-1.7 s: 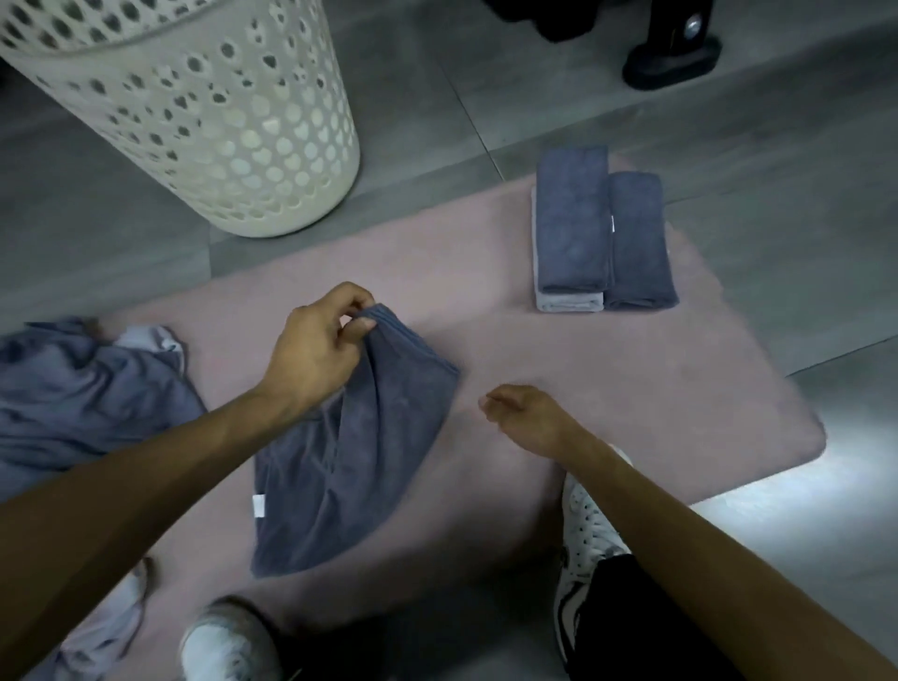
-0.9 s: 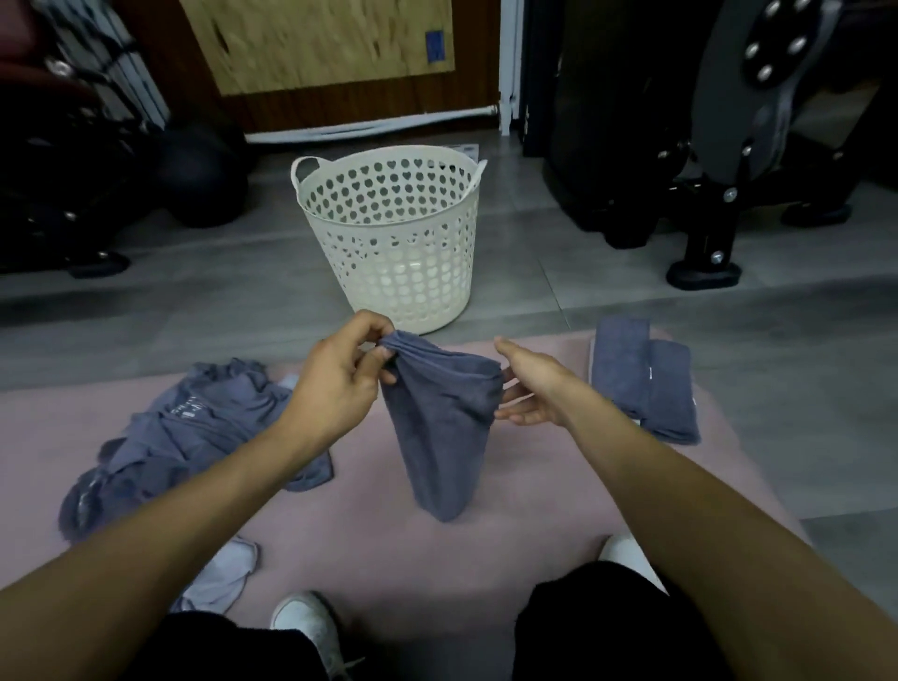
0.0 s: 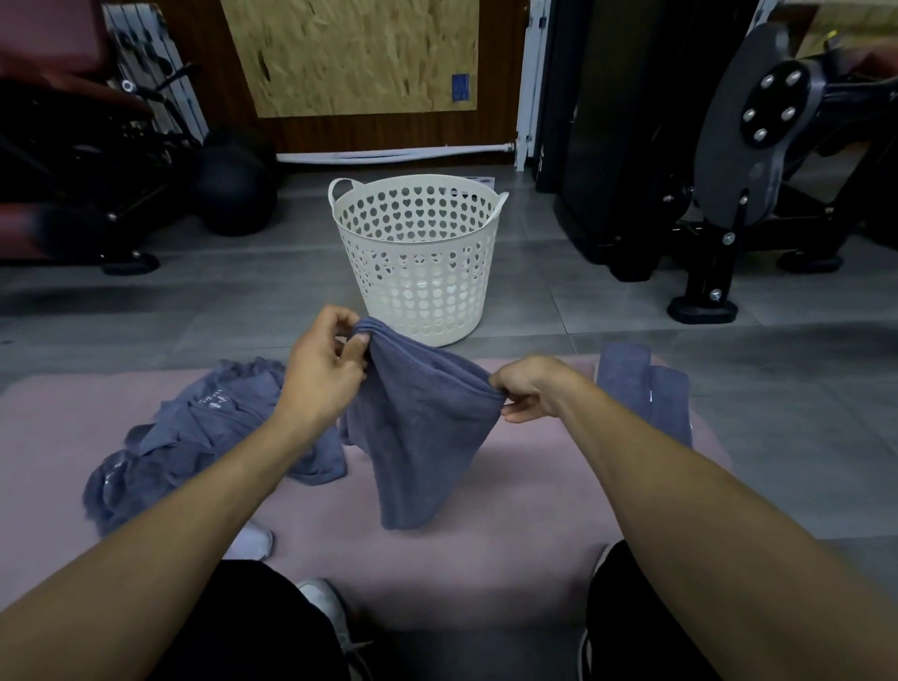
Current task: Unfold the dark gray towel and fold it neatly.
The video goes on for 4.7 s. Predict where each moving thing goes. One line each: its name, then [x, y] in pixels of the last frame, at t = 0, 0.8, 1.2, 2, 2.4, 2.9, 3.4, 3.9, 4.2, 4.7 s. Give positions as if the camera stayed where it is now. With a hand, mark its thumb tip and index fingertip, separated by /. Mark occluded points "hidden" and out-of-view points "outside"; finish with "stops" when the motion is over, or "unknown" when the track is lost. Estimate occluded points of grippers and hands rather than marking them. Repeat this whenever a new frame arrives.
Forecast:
small dark gray towel: [421, 418] [492, 447] [492, 423] [501, 491] [483, 330] [482, 502] [480, 534] [475, 524] stops
left hand: [359, 332]/[365, 328] [427, 368]/[420, 379] [422, 357]/[419, 369] [422, 379]/[420, 388] [417, 306]/[422, 303] [418, 537]/[420, 538] [427, 515]/[424, 527] [427, 469]/[424, 474] [429, 472]/[420, 470] [441, 504]/[420, 478]
right hand: [496, 387]/[496, 391] [568, 365]/[568, 373] [576, 370]/[564, 362] [568, 369]/[565, 384] [554, 301]/[543, 306] [554, 543]/[549, 547] [539, 519]/[541, 524] [517, 472]/[526, 484] [519, 472]/[532, 478] [492, 516]/[504, 479]

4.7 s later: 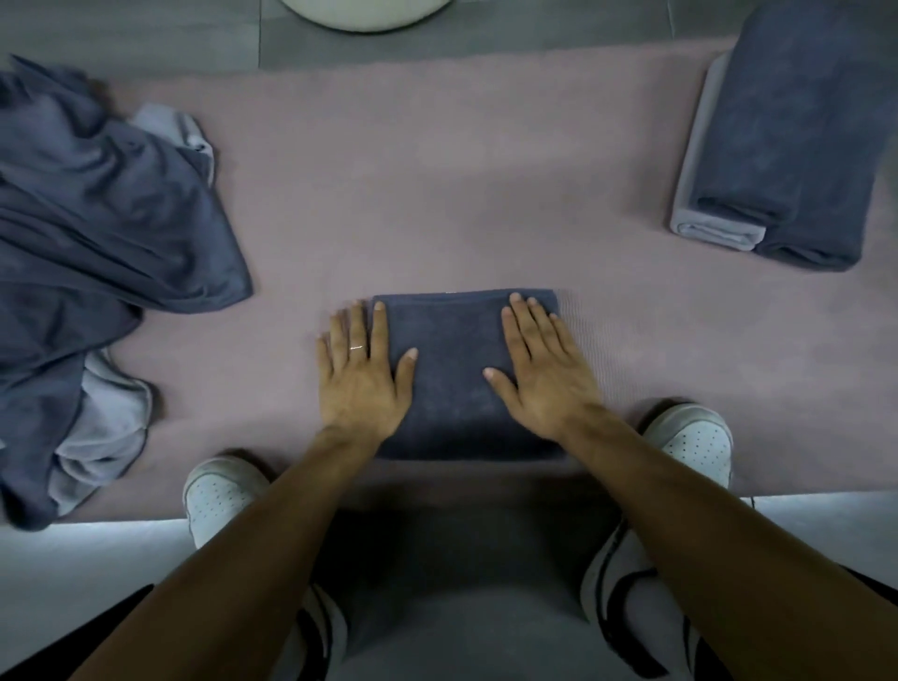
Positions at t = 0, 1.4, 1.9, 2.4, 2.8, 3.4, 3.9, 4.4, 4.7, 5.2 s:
small dark gray towel: [457, 374] [464, 449] [459, 470] [462, 446] [460, 446] [462, 461] [489, 480] [685, 475] outside outside
left hand: [407, 350]/[371, 305] [402, 510]/[437, 469] [373, 455]/[367, 430] [437, 447]/[431, 399] [439, 451]/[422, 398] [428, 466]/[432, 399] [447, 496]/[449, 427] [594, 485]/[601, 375] [778, 297]/[744, 222] [821, 144]/[821, 98]
right hand: [490, 367]/[513, 306] [546, 492]/[528, 464] [557, 421]/[561, 405] [491, 436]/[496, 397] [474, 430]/[479, 377] [494, 447]/[495, 402] [537, 476]/[524, 417] [714, 459]/[712, 368] outside outside

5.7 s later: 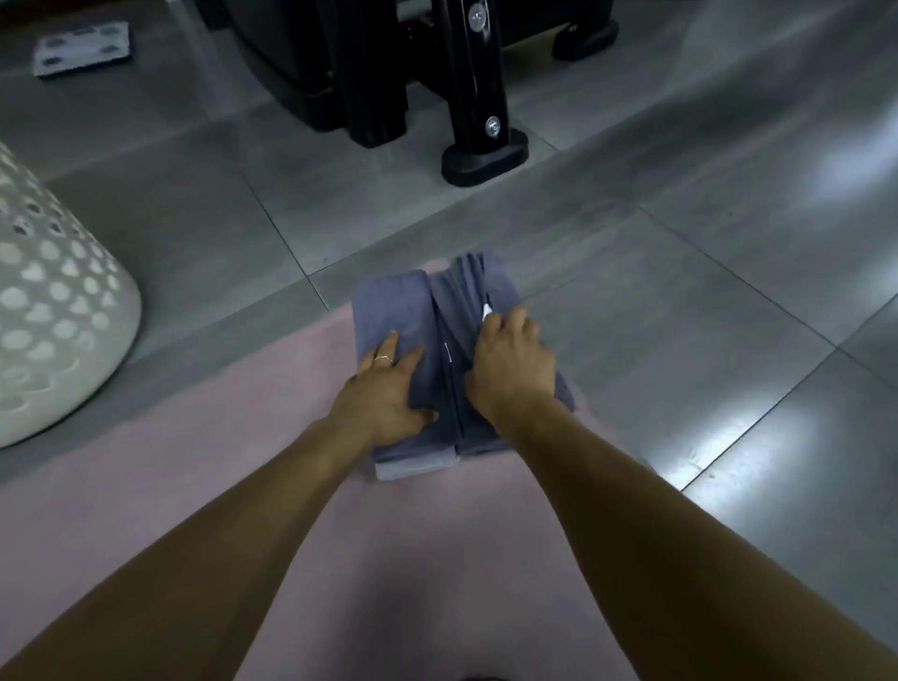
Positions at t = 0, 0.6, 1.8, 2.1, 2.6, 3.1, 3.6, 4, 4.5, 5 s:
small dark gray towel: [488, 316] [485, 345] [475, 345] [476, 347] [478, 345] stops
left hand: [438, 415]/[421, 336] [428, 387]/[404, 337] [431, 421]/[417, 323] [433, 419]/[423, 325] [426, 412]/[417, 356] outside/[153, 631] unknown
right hand: [476, 365]/[493, 328] [486, 338]/[514, 326] [453, 389]/[459, 320] [446, 383]/[445, 323] [452, 390]/[453, 355] [273, 532]/[231, 546] unknown

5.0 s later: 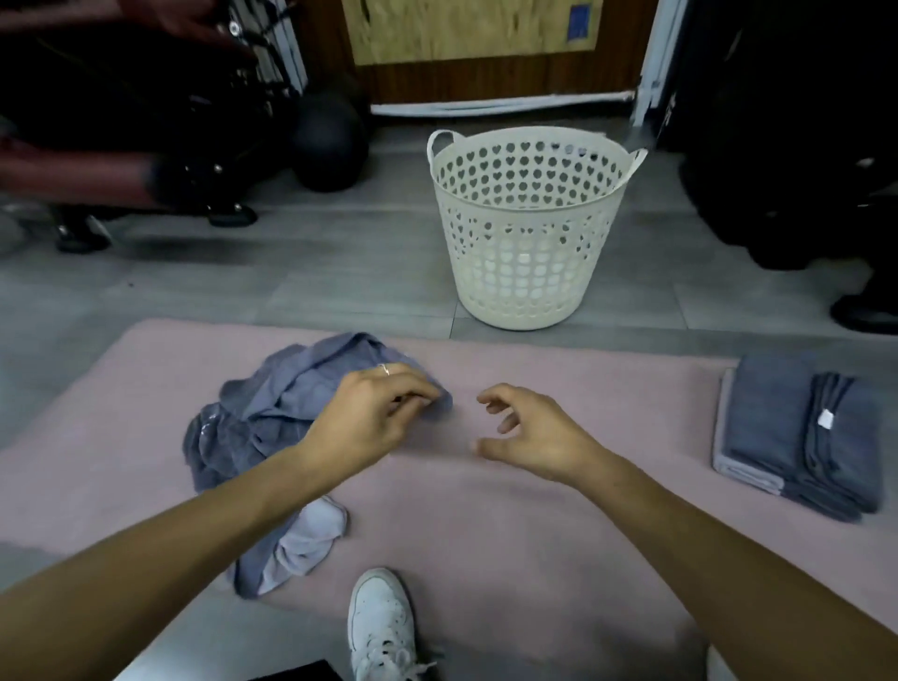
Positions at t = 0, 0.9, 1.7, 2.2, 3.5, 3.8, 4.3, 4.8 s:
large dark gray towel with white logo: [330, 376] [607, 476] [576, 486] [561, 426] [545, 472] [538, 469] [539, 464] [554, 471]
left hand: [420, 396]/[433, 394] [619, 360]/[662, 351] [615, 446]/[612, 407] [595, 343]/[628, 339] [580, 367]/[579, 371] [521, 381]/[519, 370] [575, 361]/[596, 359] [621, 451]/[611, 431]
right hand: [470, 445]/[475, 399] [679, 362]/[680, 392] [666, 408]/[665, 420] [643, 442]/[656, 429] [596, 379]/[604, 379] [617, 407]/[642, 423] [626, 442]/[644, 451] [659, 372]/[648, 365]

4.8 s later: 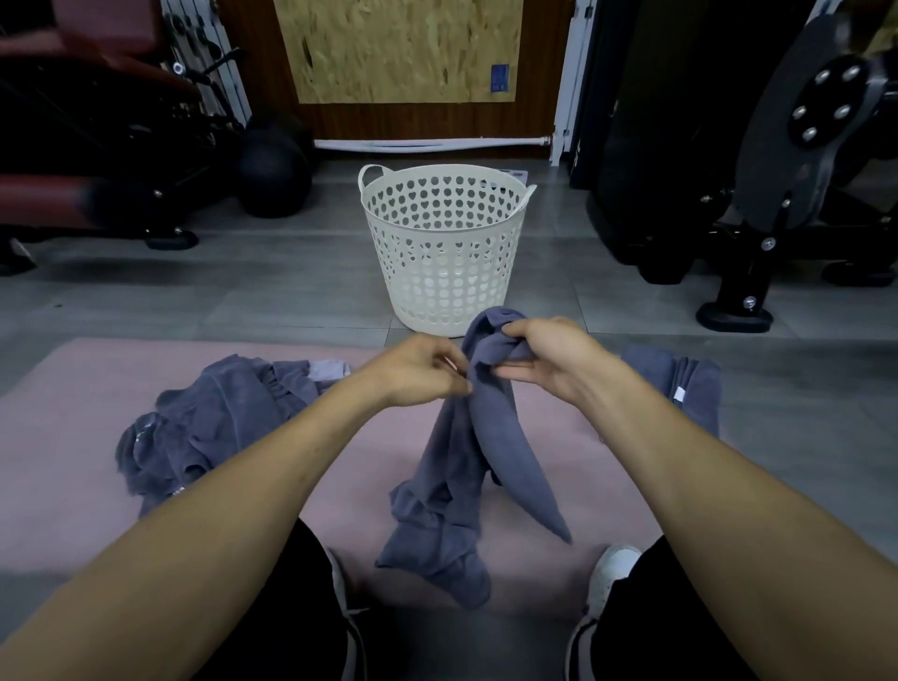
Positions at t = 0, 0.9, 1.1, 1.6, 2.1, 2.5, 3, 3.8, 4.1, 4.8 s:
large dark gray towel with white logo: [467, 449] [443, 449] [451, 445] [473, 446] [461, 437] [468, 437] [470, 441] [456, 302] outside [519, 76]
left hand: [474, 390]/[469, 379] [456, 329]/[467, 327] [461, 358]/[451, 347] [426, 383]/[438, 389] [439, 299]/[449, 313] [441, 327]/[436, 323] [423, 325]/[430, 324] [392, 15]/outside unknown
right hand: [501, 336]/[497, 333] [474, 349]/[494, 356] [494, 319]/[503, 335] [533, 320]/[535, 331] [525, 317]/[519, 339] [541, 324]/[538, 318] [558, 305]/[561, 319] outside unknown

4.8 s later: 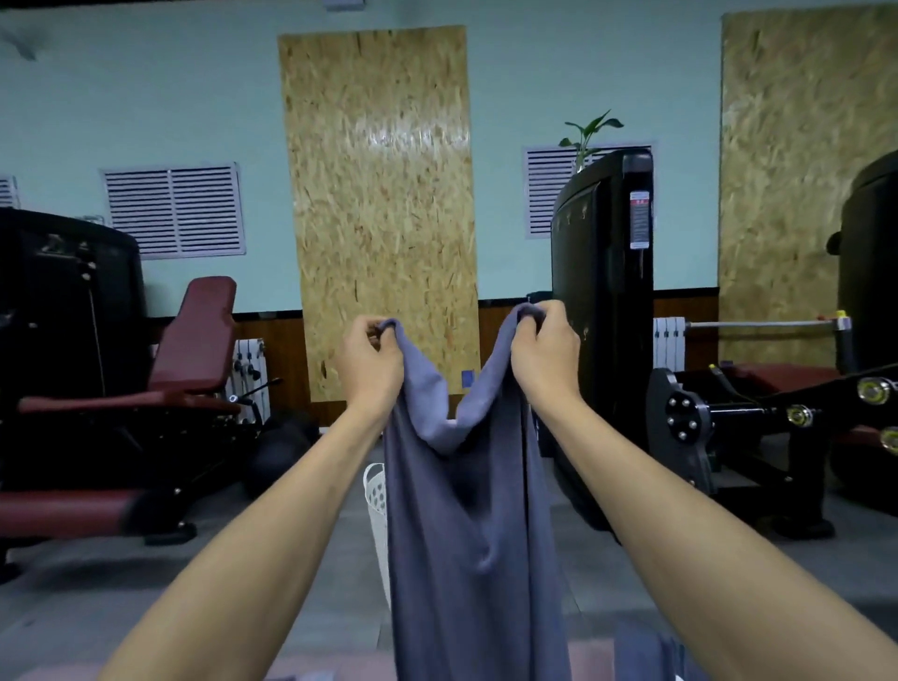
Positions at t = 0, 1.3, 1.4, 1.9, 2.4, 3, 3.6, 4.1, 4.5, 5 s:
large dark gray towel with white logo: [474, 513] [488, 576] [488, 592] outside outside outside outside stops
left hand: [386, 326]/[394, 324] [386, 372]/[392, 375] [392, 369]/[397, 372] [444, 596]/[449, 603] outside outside outside outside outside outside
right hand: [531, 315]/[522, 310] [541, 369]/[536, 369] [543, 371]/[538, 372] [527, 588]/[547, 612] outside outside outside outside stops

